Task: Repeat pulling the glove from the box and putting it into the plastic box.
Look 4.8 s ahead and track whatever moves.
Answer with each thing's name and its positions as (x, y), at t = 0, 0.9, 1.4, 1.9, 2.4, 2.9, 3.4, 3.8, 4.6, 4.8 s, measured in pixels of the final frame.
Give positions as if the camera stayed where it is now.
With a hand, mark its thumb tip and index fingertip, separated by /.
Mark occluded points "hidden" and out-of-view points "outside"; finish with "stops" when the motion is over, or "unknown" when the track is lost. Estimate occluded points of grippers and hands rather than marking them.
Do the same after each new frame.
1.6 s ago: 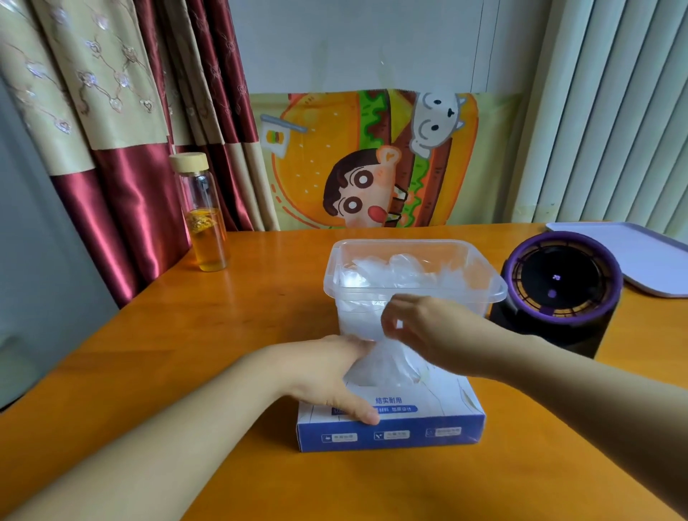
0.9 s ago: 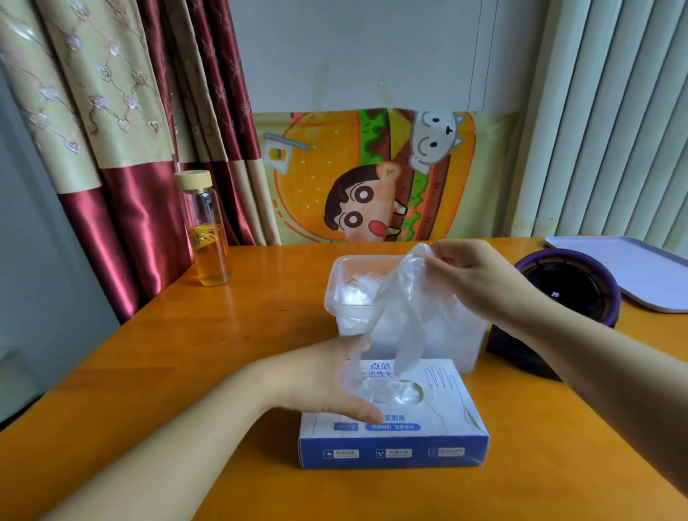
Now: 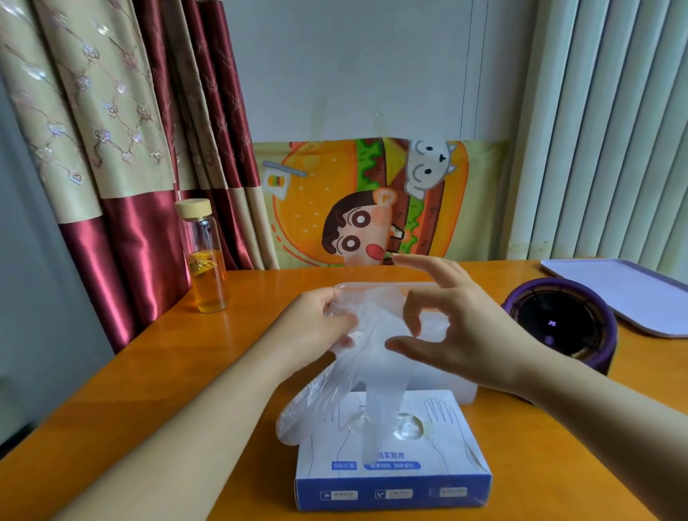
clear plastic glove: (360, 365) (340, 334) (355, 323) (410, 325) (400, 333) (391, 340) (389, 335) hidden hidden hidden
clear plastic glove: hidden hidden hidden hidden hidden hidden hidden (379, 411) (394, 362) (402, 371)
left hand: (360, 312)/(365, 299) (346, 306)/(328, 264) (341, 272)/(345, 250) (389, 348)/(400, 317) (372, 352)/(386, 335) (362, 356)/(380, 329) (379, 434)/(384, 384) (387, 460)/(393, 387) (388, 351)/(381, 280) (398, 315)/(401, 263)
right hand: (387, 344)/(413, 333) (360, 291)/(377, 274) (392, 299)/(370, 280) (432, 332)/(426, 300) (411, 344)/(403, 308) (403, 370)/(402, 324) (390, 426)/(381, 413) (388, 351)/(385, 357) (397, 328)/(383, 301) (396, 334)/(378, 286)

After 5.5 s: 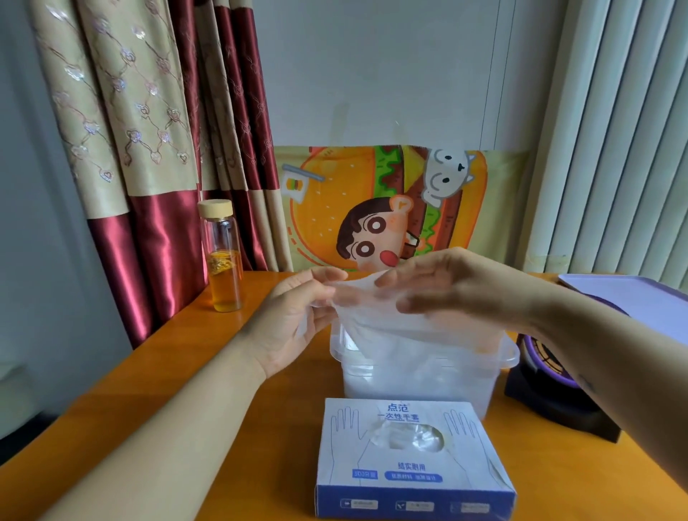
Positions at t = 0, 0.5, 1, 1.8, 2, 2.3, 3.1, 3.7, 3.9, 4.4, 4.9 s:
clear plastic glove: (403, 322) (320, 339) (408, 326) (420, 338) (422, 336) (425, 349) (425, 349) hidden hidden hidden hidden
clear plastic glove: hidden hidden hidden hidden hidden hidden (410, 434) (410, 419) (412, 408) (435, 402) (440, 399)
left hand: (336, 291)/(349, 277) (272, 286)/(276, 269) (394, 340)/(399, 330) (388, 366)/(408, 349) (391, 357)/(411, 334) (412, 332)/(428, 306) (416, 475)/(414, 396) (419, 474)/(414, 409) (419, 473)/(416, 407) (418, 475)/(416, 409) (419, 473)/(417, 413)
right hand: (394, 308)/(374, 284) (371, 322)/(352, 283) (436, 348)/(426, 306) (439, 360)/(430, 344) (436, 359)/(431, 331) (426, 334)/(417, 328) (411, 380)/(411, 388) (408, 375)/(403, 379) (410, 352)/(403, 354) (462, 433)/(428, 333) (470, 392)/(440, 313)

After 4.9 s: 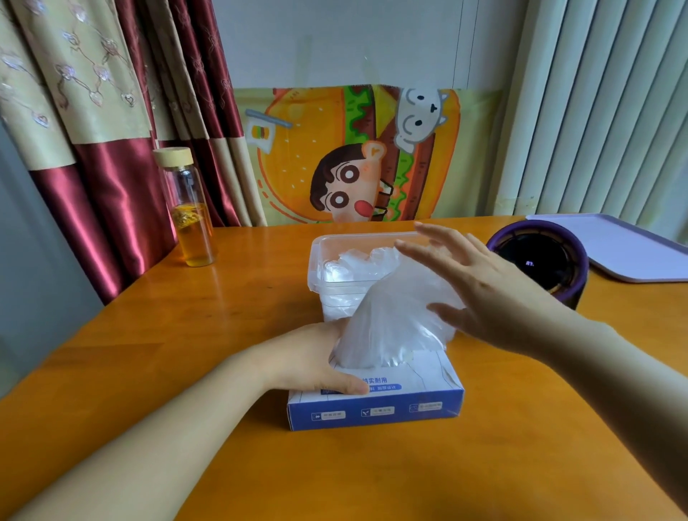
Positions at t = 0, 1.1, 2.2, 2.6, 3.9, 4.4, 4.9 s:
clear plastic glove: (396, 317) (403, 310) (351, 224) (298, 197) (345, 247) (367, 257) (386, 266)
left hand: (379, 384)/(379, 335) (380, 387)/(383, 325) (356, 179)/(319, 150) (289, 187)/(293, 174) (295, 160)/(295, 155) unknown
right hand: (424, 310)/(394, 237) (431, 251)/(445, 221) (322, 168)/(318, 159) (324, 136)/(335, 142) (402, 242)/(394, 212) unknown

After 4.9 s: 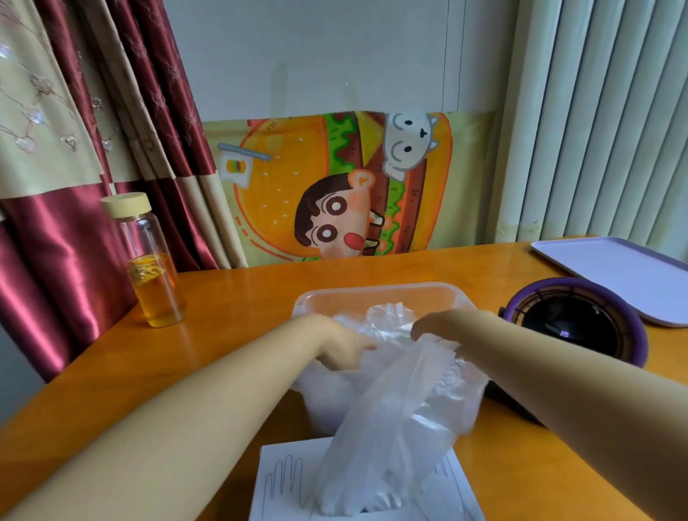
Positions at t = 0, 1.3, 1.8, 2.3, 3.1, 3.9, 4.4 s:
blue and white glove box: (365, 486) (361, 459) (370, 466) stops
clear plastic glove: (382, 333) (416, 367) hidden hidden hidden hidden hidden
clear plastic glove: (389, 430) (347, 331) (343, 337) (369, 343) (288, 317) (394, 329) (388, 348)
left hand: (365, 376)/(375, 346) (324, 251)/(322, 278) (287, 233)/(295, 250) (333, 270)/(357, 260) (230, 260)/(246, 238) (385, 355)/(378, 319) (362, 372)/(389, 343)
right hand: (423, 336)/(414, 330) (375, 469)/(364, 433) (402, 483)/(376, 437) (367, 265)/(349, 226) (336, 262)/(291, 243) (425, 347)/(419, 313) (408, 368)/(387, 335)

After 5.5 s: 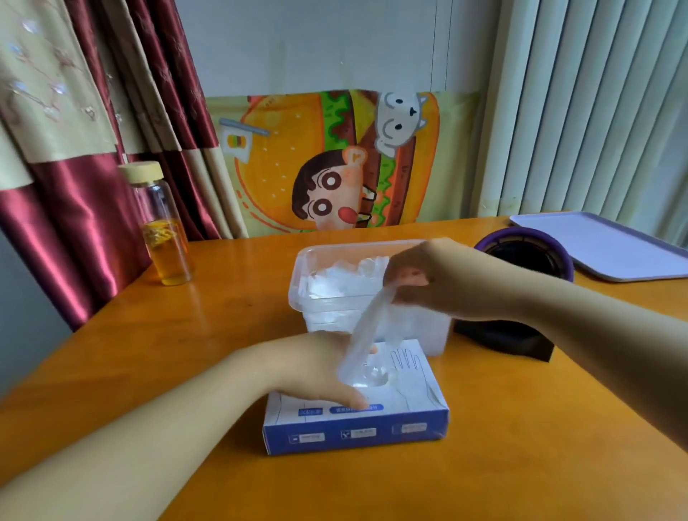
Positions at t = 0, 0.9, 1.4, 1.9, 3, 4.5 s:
clear plastic glove: (371, 328) (342, 279) (354, 267) (353, 284) (344, 284) (367, 281)
left hand: (378, 403)/(382, 347) (320, 263)/(332, 268) (339, 282)/(321, 274) (336, 238)/(355, 228) (342, 226)/(347, 227) (355, 335)/(362, 318)
right hand: (382, 293)/(377, 289) (376, 207)/(366, 215) (382, 216)/(401, 196) (361, 240)/(364, 202) (382, 248)/(358, 227) (363, 356)/(350, 336)

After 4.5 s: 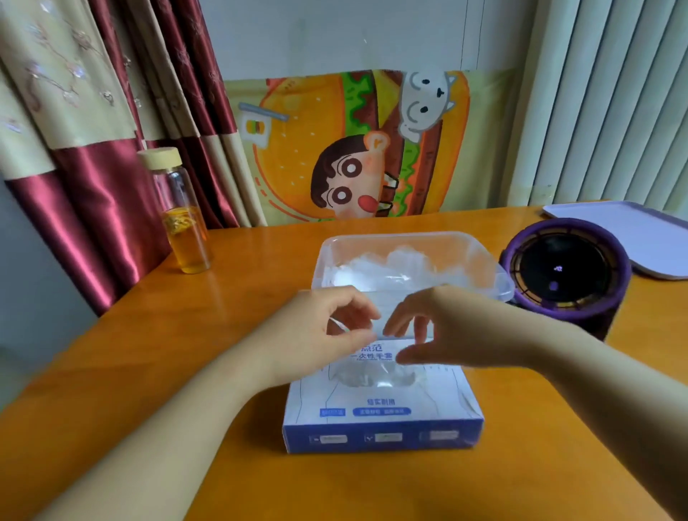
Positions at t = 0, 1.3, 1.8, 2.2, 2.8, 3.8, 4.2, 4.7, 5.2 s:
clear plastic glove: hidden (365, 248) (357, 282) (345, 278) (354, 276) (406, 277) (394, 279) (395, 287) (395, 287)
left hand: (382, 332)/(390, 313) (334, 224)/(343, 220) (299, 203)/(298, 199) (325, 225)/(343, 227) (351, 234)/(362, 243) (390, 292)/(398, 272) (360, 300)/(359, 302) (392, 264)/(400, 245) (379, 409)/(375, 335)
right hand: (390, 354)/(376, 332) (404, 240)/(400, 256) (393, 221)/(399, 245) (385, 230)/(384, 237) (393, 252)/(366, 238) (416, 307)/(398, 267) (429, 301)/(403, 283) (396, 260)/(388, 261) (371, 381)/(354, 377)

